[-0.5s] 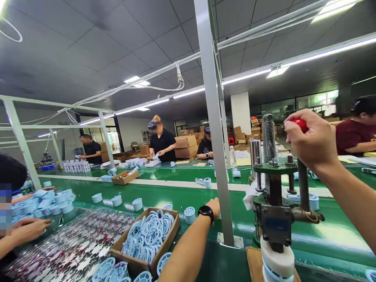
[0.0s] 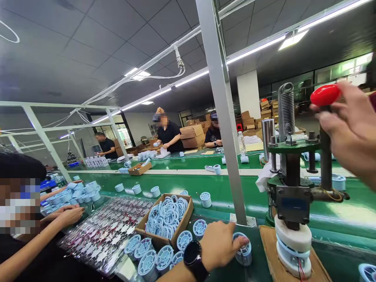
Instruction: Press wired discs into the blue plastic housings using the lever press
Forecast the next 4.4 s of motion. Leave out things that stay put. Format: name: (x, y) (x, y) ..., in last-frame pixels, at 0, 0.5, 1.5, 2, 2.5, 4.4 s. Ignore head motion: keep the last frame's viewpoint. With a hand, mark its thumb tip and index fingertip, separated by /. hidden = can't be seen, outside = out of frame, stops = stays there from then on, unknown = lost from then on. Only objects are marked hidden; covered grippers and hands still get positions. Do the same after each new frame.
press lever with red knob: (325, 96) (332, 93) (332, 93) (332, 93) (332, 93) (325, 88)
blue plastic housing: (293, 257) (302, 257) outside stops
blue plastic housing: (241, 249) (246, 249) (240, 251) outside outside (285, 248)
blue plastic retaining ring: hidden hidden (217, 274) outside outside hidden
left hand: (242, 237)/(229, 232) (176, 204)/(173, 207) (218, 281)/(214, 254) outside/(247, 265) outside/(242, 266) (225, 197)/(224, 188)
right hand: (323, 129)/(331, 105) (297, 246)/(311, 225) (244, 268)/(233, 242) outside/(255, 270) outside/(255, 273) (316, 83)/(306, 93)

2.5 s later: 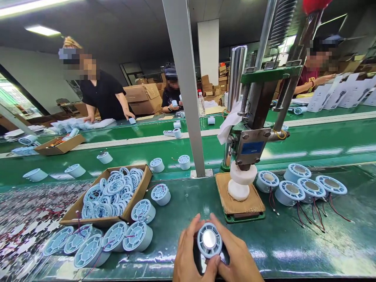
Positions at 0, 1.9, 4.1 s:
press lever with red knob: (316, 4) outside outside
blue plastic housing: (209, 241) (292, 205) (292, 205)
left hand: (213, 251)/(197, 217) (182, 162)/(181, 154) (112, 191)/(113, 195)
right hand: (218, 258)/(208, 217) outside (220, 224)/(209, 212)

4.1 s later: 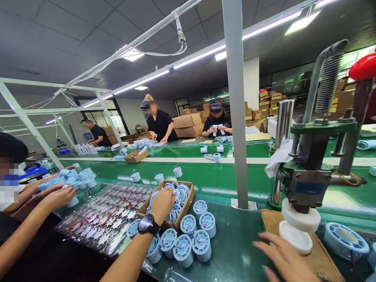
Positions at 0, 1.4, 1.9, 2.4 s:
blue plastic housing: hidden (224, 241) outside outside
blue plastic retaining ring: hidden (229, 209) (236, 228) (244, 258)
left hand: (173, 194)/(173, 198) (215, 233)/(234, 231) (239, 260)/(254, 247) (239, 271)/(247, 243)
right hand: (272, 265)/(258, 244) (235, 213)/(225, 207) outside/(254, 254) outside

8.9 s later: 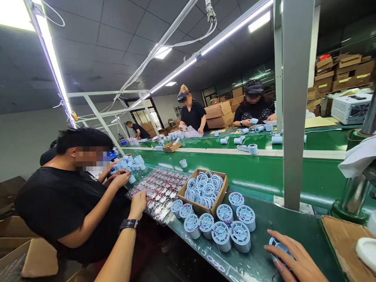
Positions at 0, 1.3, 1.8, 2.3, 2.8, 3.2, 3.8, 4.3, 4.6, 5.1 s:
blue plastic housing: (281, 251) (303, 264) (308, 271) (302, 267) (310, 280) (314, 281) outside outside outside (311, 280)
wired metal disc: hidden outside outside outside outside outside outside outside outside (319, 280)
left hand: (151, 183)/(151, 193) (299, 272)/(304, 255) (296, 267)/(307, 259) outside/(299, 253) outside/(304, 253) outside/(305, 252) (291, 272)/(294, 247) outside/(302, 251) outside/(298, 248) outside/(299, 248)
right hand: (276, 264)/(265, 245) outside/(303, 281) unknown

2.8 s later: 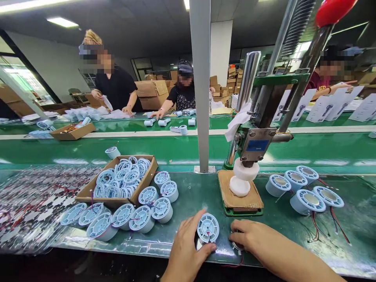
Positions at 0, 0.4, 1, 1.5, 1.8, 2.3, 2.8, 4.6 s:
blue plastic housing: (207, 229) (209, 229) (207, 232) (206, 233) (206, 231) (207, 229) (213, 229) (271, 223)
wired metal disc: (237, 246) (234, 264) (207, 235) (206, 234) (207, 232) (208, 229) (215, 228) (276, 221)
left hand: (210, 247)/(206, 211) (208, 244)/(206, 211) (196, 232)/(200, 211) (210, 244)/(205, 210) (210, 244)/(203, 210) (210, 247)/(203, 209) (203, 248)/(203, 206) (136, 168)/(135, 170)
right hand: (250, 240)/(233, 250) (240, 258)/(225, 259) (207, 231)/(202, 238) (211, 240)/(204, 236) (208, 238)/(205, 231) (207, 234)/(207, 230) (213, 246)/(206, 226) (271, 235)/(270, 216)

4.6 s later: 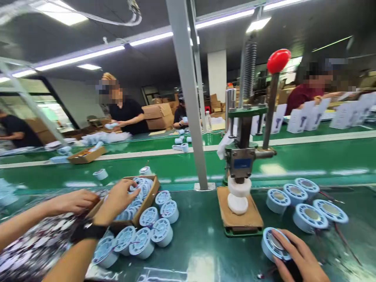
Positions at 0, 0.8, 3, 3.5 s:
press lever with red knob: (278, 61) (278, 61) (275, 60) (272, 65)
blue plastic housing: (276, 244) (237, 244) (237, 205) (237, 205)
blue plastic housing: hidden hidden (168, 170) (209, 236)
blue plastic retaining ring: (135, 188) (237, 242) hidden hidden
wired metal disc: (277, 241) (237, 242) hidden hidden
left hand: (142, 189)/(141, 191) (233, 257)/(229, 216) (181, 167)/(177, 168) (189, 229)/(202, 224)
right hand: (277, 258)/(274, 236) (244, 261)/(237, 234) (276, 48)/(261, 64) (268, 156)/(288, 130)

